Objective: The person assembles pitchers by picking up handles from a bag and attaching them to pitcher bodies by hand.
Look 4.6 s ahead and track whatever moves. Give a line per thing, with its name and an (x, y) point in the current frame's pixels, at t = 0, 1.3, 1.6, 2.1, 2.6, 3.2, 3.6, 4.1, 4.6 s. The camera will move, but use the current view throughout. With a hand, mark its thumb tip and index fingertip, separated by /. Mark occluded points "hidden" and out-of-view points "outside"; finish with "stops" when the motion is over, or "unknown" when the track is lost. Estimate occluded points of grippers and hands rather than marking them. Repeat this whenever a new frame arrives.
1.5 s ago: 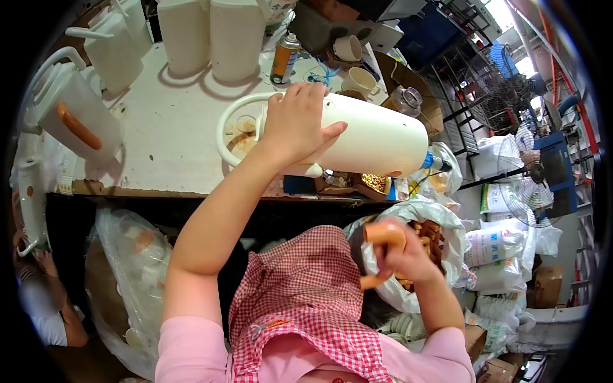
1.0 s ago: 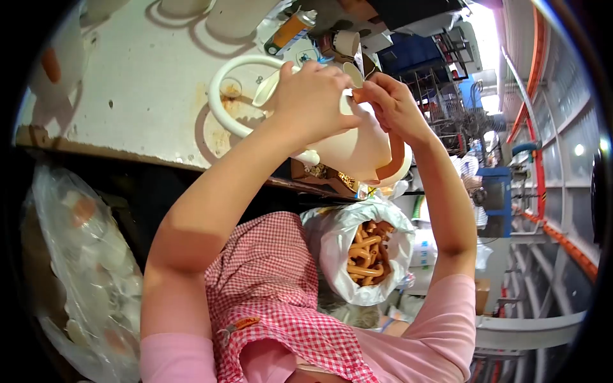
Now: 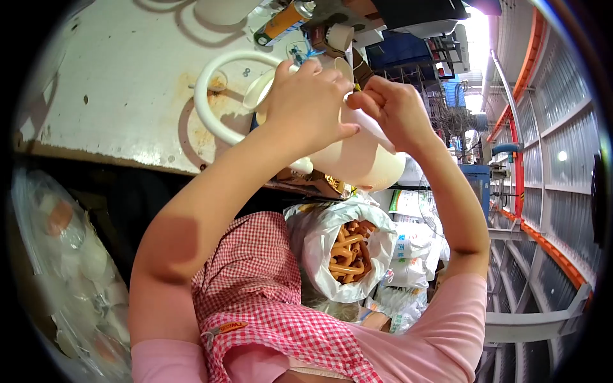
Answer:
white pitcher body: (352, 151) (352, 144) (361, 148) (178, 152) (187, 185) (205, 186) (208, 187) (205, 184) (198, 184)
orange handle: (369, 100) (406, 120) (403, 105) (143, 28) (134, 107) (157, 127) (149, 129) (146, 122) (137, 124)
left hand: (347, 125)/(343, 87) (393, 129)/(388, 103) (397, 109)/(379, 91) (86, 52)/(78, 49) (87, 148)/(74, 127) (117, 169)/(86, 148) (107, 173)/(78, 150) (107, 171)/(79, 145) (93, 166)/(72, 138)
right hand: (353, 97)/(372, 103) (400, 148)/(391, 145) (404, 156)/(395, 148) (335, 170)/(333, 168) (334, 165)/(334, 164) (372, 109)/(364, 106) (360, 97)/(350, 97) (347, 101)/(343, 98) (323, 155)/(324, 150)

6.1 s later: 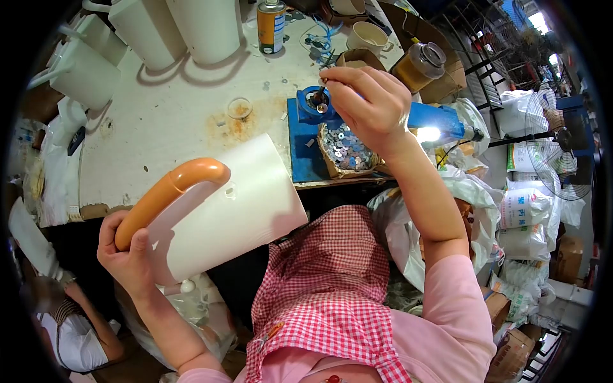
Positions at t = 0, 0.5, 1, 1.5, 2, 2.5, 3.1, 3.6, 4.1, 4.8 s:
white pitcher body: (222, 211) (245, 156) (359, 78) (348, 89) (391, 144) (387, 146) (383, 133) (402, 131) (352, 172) (390, 264)
orange handle: (165, 191) (159, 117) (277, 33) (278, 43) (386, 54) (386, 79) (371, 76) (404, 71) (338, 108) (380, 284)
left hand: (144, 229)/(130, 218) (128, 161)/(112, 161) (221, 67)/(192, 60) (225, 72)/(207, 68) (333, 52)/(305, 55) (340, 72)/(313, 70) (324, 84)/(297, 69) (335, 86)/(307, 70) (289, 87)/(275, 70) (358, 278)/(355, 265)
right hand: (335, 90)/(340, 92) (295, 149)/(288, 135) (371, 104)/(352, 91) (364, 111)/(347, 99) (365, 104)/(345, 95) (364, 102)/(343, 94) (363, 106)/(345, 96) (365, 102)/(347, 89) (403, 182)/(420, 167) (399, 298)/(400, 300)

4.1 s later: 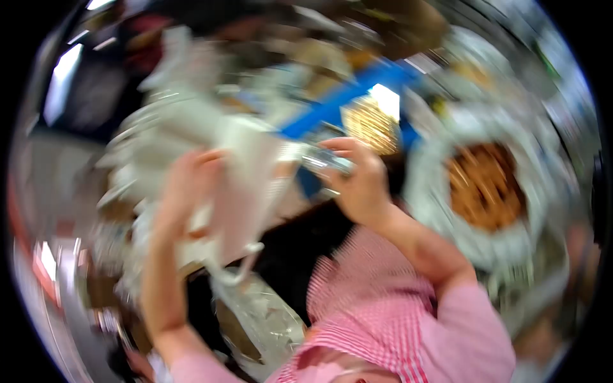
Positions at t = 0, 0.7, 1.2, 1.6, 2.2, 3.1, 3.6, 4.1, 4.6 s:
white pitcher body: (244, 190) (341, 232) (357, 236) (323, 237) (299, 244) (294, 257) (267, 262) (144, 233) (150, 233)
orange handle: (203, 172) (280, 246) (313, 254) (281, 254) (274, 276) (324, 284) (244, 275) (150, 239) (153, 243)
white round base cap: hidden hidden hidden (460, 272) (397, 191) (349, 183) (308, 199) (183, 236) (187, 232)
left hand: (210, 165)/(211, 155) (344, 264)/(342, 253) (333, 271)/(329, 251) (288, 278)/(279, 262) (268, 301)/(257, 287) (318, 306)/(300, 289) (220, 301)/(195, 282) (168, 246)/(165, 241) (141, 143)/(133, 133)
right hand: (326, 169)/(329, 149) (486, 278)/(488, 281) (488, 275)/(507, 269) (493, 280)/(490, 249) (401, 213)/(404, 189) (319, 229)/(318, 203) (335, 130)/(319, 145) (342, 181)/(337, 184) (275, 242)/(273, 237)

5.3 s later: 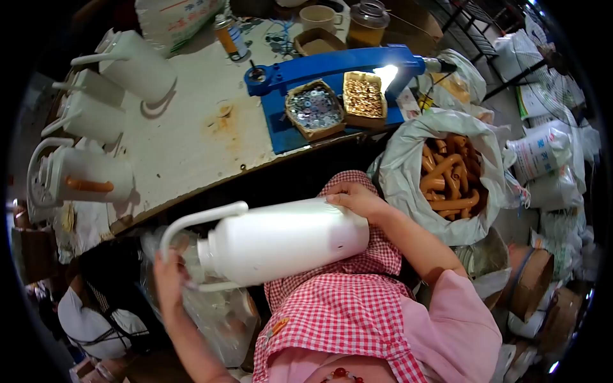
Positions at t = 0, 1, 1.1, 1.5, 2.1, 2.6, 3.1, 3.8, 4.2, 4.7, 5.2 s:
white pitcher body: (285, 239) (297, 230) (298, 230) (300, 228) (299, 230) (298, 232) (298, 225) (240, 219) (204, 148) (316, 91) (316, 91)
left hand: (171, 252)/(170, 247) (204, 225)/(205, 210) (204, 226)/(205, 212) (207, 224)/(204, 211) (204, 221)/(205, 207) (204, 220)/(206, 207) (205, 216)/(205, 203) (141, 255)/(150, 246) (115, 204)/(127, 193) (198, 95)/(208, 91) (203, 85)/(215, 86)
right hand: (326, 200)/(328, 198) (308, 68)/(308, 65) (273, 56)/(271, 54) (254, 52)/(250, 52) (273, 73)/(273, 72) (309, 104)/(310, 102) (262, 55)/(256, 48) (293, 117)/(295, 113) (226, 90)/(231, 81) (372, 40)/(373, 39) (368, 36)/(369, 39)

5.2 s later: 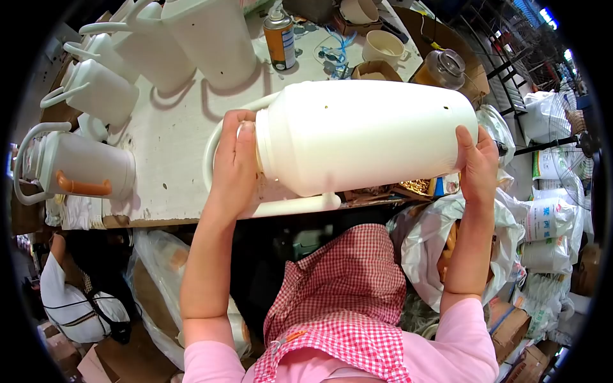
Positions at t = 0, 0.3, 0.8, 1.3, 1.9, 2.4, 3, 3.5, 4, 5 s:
white pitcher body: (364, 136) (370, 136) (392, 140) (386, 138) (391, 129) (394, 138) (413, 138) (412, 139) (408, 136) (406, 139)
orange handle: hidden hidden hidden (449, 261) (474, 303) (440, 300) (454, 274) (488, 266) (579, 210) hidden
left hand: (248, 121)/(262, 120) (247, 122)/(243, 105) (341, 110)/(327, 80) (347, 113)/(325, 86) (344, 108)/(322, 80) (346, 113)/(330, 82) (368, 134)/(341, 91) (362, 132)/(343, 92) (359, 123)/(337, 87) (358, 122)/(339, 88)
right hand: (462, 124)/(454, 118) (456, 132)/(449, 127) (480, 251)/(481, 246) (448, 257)/(443, 259) (502, 289)/(471, 305) (480, 279)/(469, 270) (458, 271)/(468, 254) (480, 283)/(493, 280) unknown

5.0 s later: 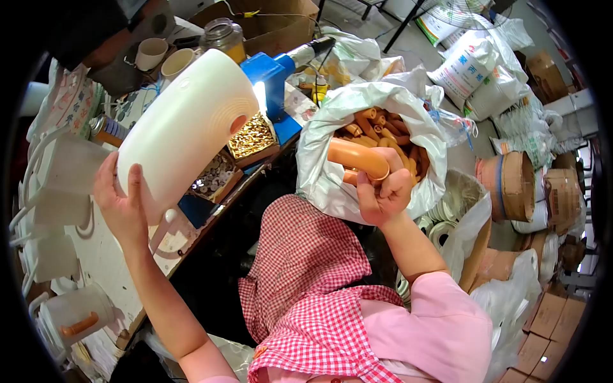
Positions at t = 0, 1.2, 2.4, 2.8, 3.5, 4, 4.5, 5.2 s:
white pitcher body: (187, 132) (149, 190) (137, 184) (131, 186) (139, 184) (172, 141) (174, 139) (157, 283)
orange handle: (356, 157) (138, 164) (103, 162) (109, 163) (111, 164) (139, 110) (117, 95) (97, 295)
left hand: (134, 164)/(116, 154) (134, 179)/(112, 171) (136, 182)/(111, 173) (132, 184)/(104, 172) (135, 182)/(104, 171) (137, 148)/(120, 136) (100, 121)/(97, 133) (104, 324)/(103, 324)
right hand: (359, 172)/(383, 181) (102, 159)/(118, 156) (104, 180)/(111, 161) (114, 175)/(109, 154) (112, 180)/(114, 153) (230, 76)/(231, 67) (205, 84)/(212, 71) (247, 121)/(250, 120)

